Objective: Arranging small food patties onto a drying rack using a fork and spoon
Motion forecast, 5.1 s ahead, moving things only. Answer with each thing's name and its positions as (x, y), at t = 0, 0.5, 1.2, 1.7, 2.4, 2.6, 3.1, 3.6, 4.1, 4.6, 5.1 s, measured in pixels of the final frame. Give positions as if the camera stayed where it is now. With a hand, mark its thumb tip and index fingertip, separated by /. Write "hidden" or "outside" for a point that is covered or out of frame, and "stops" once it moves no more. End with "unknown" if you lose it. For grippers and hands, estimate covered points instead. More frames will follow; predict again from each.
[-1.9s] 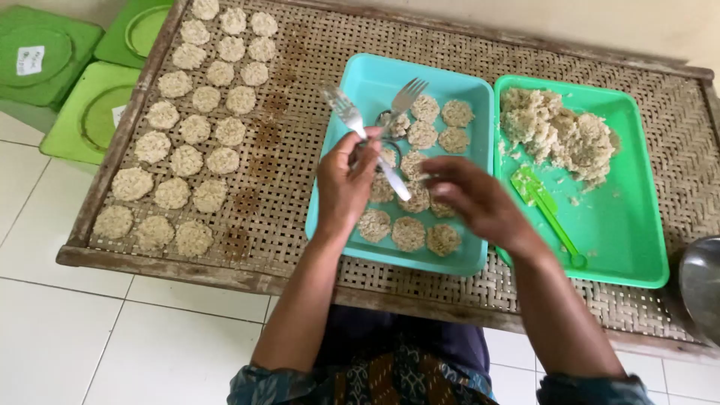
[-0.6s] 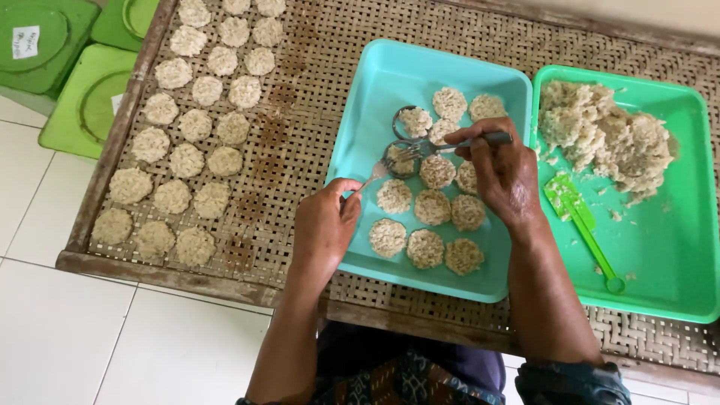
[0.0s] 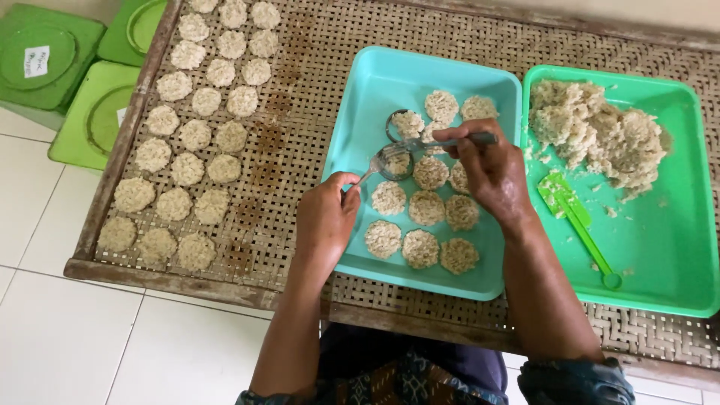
large metal fork: (439, 143) (439, 139) (450, 142) (448, 143) (454, 150) (447, 152) (441, 154) (442, 148) (439, 147) (431, 153) (425, 159)
small metal fork: (358, 183) (359, 183) (360, 181) (363, 187) (360, 192) (362, 189) (361, 188) (358, 183) (363, 177) (357, 182) (336, 183)
left hand: (354, 191)/(357, 183) (353, 192)/(356, 184) (353, 189)/(357, 181) (354, 196)/(359, 185) (353, 201)/(359, 190) (352, 198)/(358, 189) (349, 196)/(355, 187) (351, 192)/(354, 183) (357, 186)/(361, 177) (351, 193)/(353, 184) (328, 195)/(329, 187)
right hand: (459, 140)/(454, 138) (456, 136)/(449, 136) (470, 141)/(461, 140) (473, 141)/(467, 142) (474, 145)/(461, 143) (467, 146)/(457, 144) (465, 151)/(452, 150) (464, 150)/(452, 144) (463, 151)/(449, 150) (449, 158)/(441, 156) (448, 162)/(438, 162)

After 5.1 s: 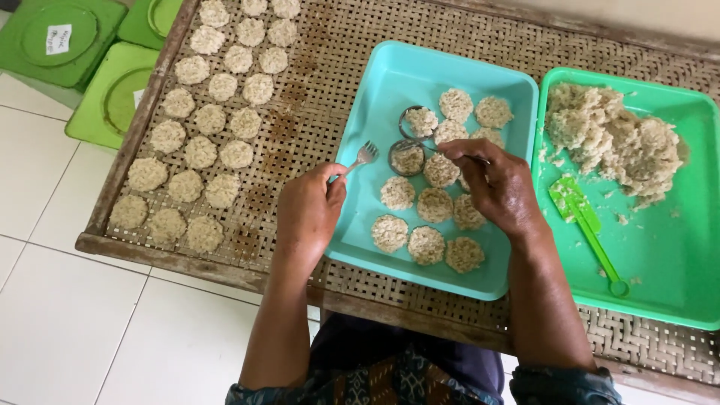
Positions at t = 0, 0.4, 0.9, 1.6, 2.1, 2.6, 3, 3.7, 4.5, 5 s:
large metal fork: (439, 151) (440, 150) (445, 158) (469, 148) (460, 143) (465, 151) (507, 119) (454, 109) (486, 100) (493, 103)
small metal fork: (348, 171) (347, 172) (356, 176) (370, 178) (377, 171) (387, 176) (383, 146) (385, 132) (385, 129) (401, 124)
left hand: (339, 182)/(341, 174) (339, 184)/(343, 176) (348, 186)/(352, 176) (365, 187)/(369, 177) (371, 180)/(376, 171) (381, 183)/(385, 174) (382, 156)/(383, 148) (382, 142)/(386, 135) (382, 141)/(384, 134) (398, 132)/(400, 126)
right hand: (461, 156)/(452, 154) (463, 155)/(454, 155) (465, 156)/(455, 153) (489, 145)/(478, 145) (489, 144)/(477, 144) (490, 151)/(476, 151) (534, 123)/(522, 117) (482, 108)/(467, 101) (510, 106)/(494, 97) (510, 107)/(496, 97)

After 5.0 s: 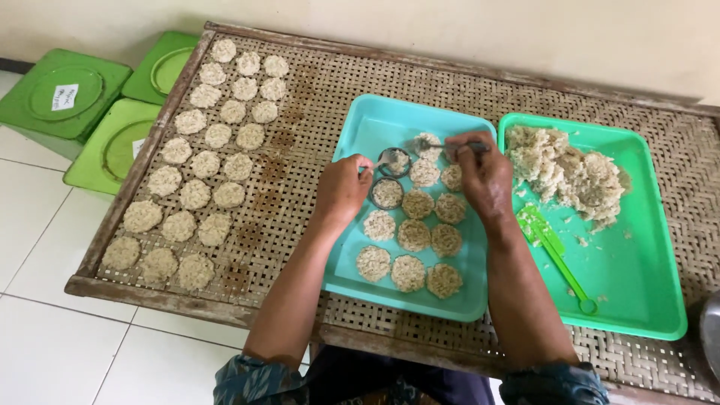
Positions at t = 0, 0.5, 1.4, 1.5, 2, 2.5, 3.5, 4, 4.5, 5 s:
large metal fork: (448, 146) (433, 152) (439, 152) (446, 149) (452, 151) (453, 152) (448, 155) (430, 158) (435, 155) (428, 151)
small metal fork: (374, 168) (364, 174) (369, 169) (370, 172) (369, 178) (368, 184) (360, 178) (360, 183) (363, 181) (360, 177)
left hand: (371, 175)/(373, 170) (361, 181)/(363, 176) (369, 174)/(370, 169) (371, 177)/(372, 172) (365, 186)/(368, 181) (365, 190)/(369, 184) (353, 184)/(357, 178) (360, 191)/(362, 185) (363, 188)/(365, 183) (360, 184)/(362, 178)
right hand: (462, 149)/(449, 141) (460, 150)/(454, 147) (461, 151)/(449, 146) (470, 150)/(460, 145) (479, 148)/(468, 146) (481, 149)/(473, 145) (468, 153)/(453, 148) (450, 157)/(437, 153) (454, 155)/(442, 152) (449, 154)/(436, 149)

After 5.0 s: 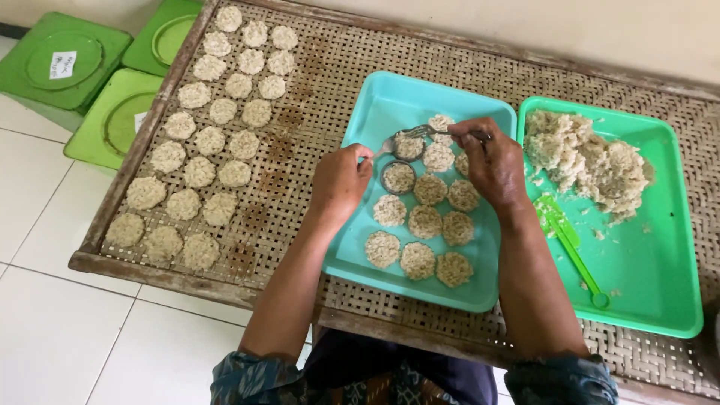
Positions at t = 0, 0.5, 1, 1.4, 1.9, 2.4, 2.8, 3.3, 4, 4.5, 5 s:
large metal fork: (446, 133) (441, 133) (441, 132) (437, 136) (449, 138) (447, 130) (450, 129) (472, 132) (475, 138) (467, 140) (459, 140)
small metal fork: (372, 158) (370, 155) (359, 157) (359, 156) (363, 156) (379, 153) (382, 152) (397, 158) (398, 163) (384, 165) (374, 165)
left hand: (372, 165)/(374, 159) (368, 163)/(371, 157) (356, 166)/(358, 159) (356, 165)/(358, 160) (358, 164)/(361, 158) (380, 159)/(382, 155) (383, 157)/(386, 152) (396, 165)/(398, 161) (393, 169)/(397, 163) (382, 172)/(385, 166) (372, 173)/(374, 166)
right hand: (468, 138)/(454, 131) (461, 138)/(449, 132) (463, 134)/(448, 128) (457, 137)/(443, 132) (472, 135)/(456, 131) (469, 131)/(456, 126) (469, 132)/(455, 125) (492, 133)/(476, 127) (498, 138)/(481, 133) (488, 140)/(474, 135) (483, 139)/(468, 134)

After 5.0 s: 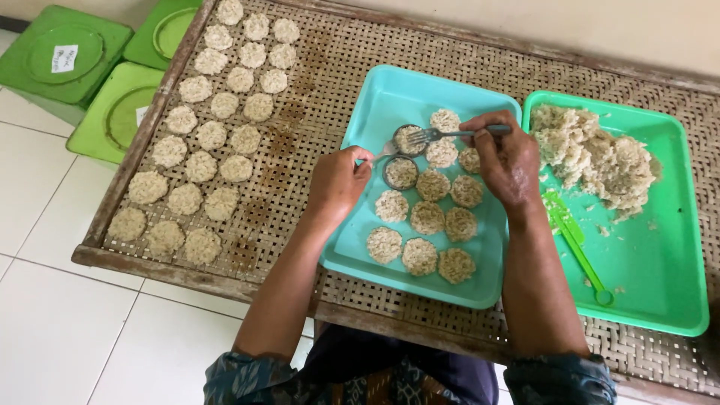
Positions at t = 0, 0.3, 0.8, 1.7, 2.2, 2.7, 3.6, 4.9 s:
large metal fork: (458, 134) (456, 138) (455, 129) (465, 125) (448, 120) (439, 123) (469, 117) (296, 223)
small metal fork: (372, 160) (372, 160) (380, 155) (383, 143) (371, 144) (369, 147) (368, 151) (328, 207)
left hand: (370, 168)/(372, 161) (371, 169)/(375, 163) (377, 163)/(381, 156) (382, 152)/(384, 146) (369, 152)/(372, 146) (370, 154)/(372, 148) (361, 160)/(364, 154) (312, 230)/(323, 218)
right hand: (482, 133)/(467, 128) (481, 135)/(465, 131) (479, 129)/(466, 125) (485, 127)/(469, 121) (472, 119)/(457, 115) (465, 125)/(450, 122) (495, 120)/(483, 120) (424, 135)/(419, 135)

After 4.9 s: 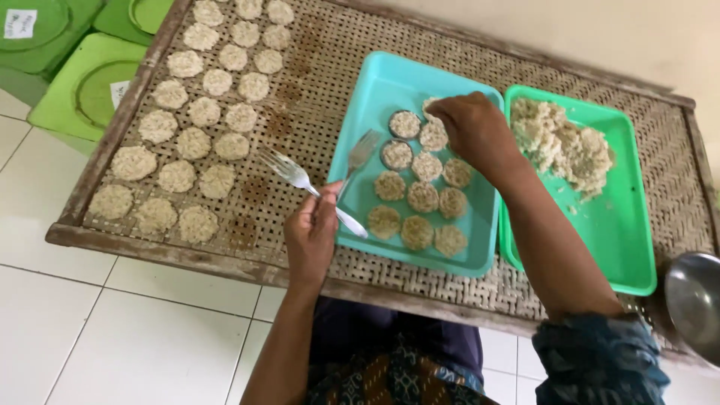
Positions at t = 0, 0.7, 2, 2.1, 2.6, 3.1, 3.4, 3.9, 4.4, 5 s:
large metal fork: (315, 192) (308, 191) (309, 194) (308, 195) (311, 196) (309, 195) (310, 195) (332, 192) (363, 201) (368, 202)
small metal fork: (348, 178) (340, 181) (337, 185) (336, 184) (339, 186) (335, 185) (338, 184) (369, 181) (399, 191) (405, 196)
metal ring mold: (405, 125) (407, 125) hidden hidden hidden hidden (409, 139) (483, 190) (629, 229) (616, 240)
metal ring mold: (396, 154) (396, 154) (399, 158) (397, 159) (400, 161) (398, 159) (412, 144) (480, 195) (625, 233) (612, 244)
left hand: (333, 199)/(341, 189) (322, 200)/(334, 187) (322, 203)/(333, 191) (323, 204)/(333, 190) (322, 203)/(333, 190) (322, 202)/(333, 190) (324, 202)/(332, 190) (352, 201)/(361, 191) (382, 213)/(387, 200) (388, 217)/(393, 204)
right hand: (437, 114)/(432, 113) (418, 107)/(410, 108) (396, 140)/(388, 137) (392, 139)/(384, 137) (397, 142)/(390, 137) (395, 141)/(387, 140) (409, 125)/(398, 119) (495, 175)/(490, 161) (655, 227)/(652, 217) (635, 231)/(631, 225)

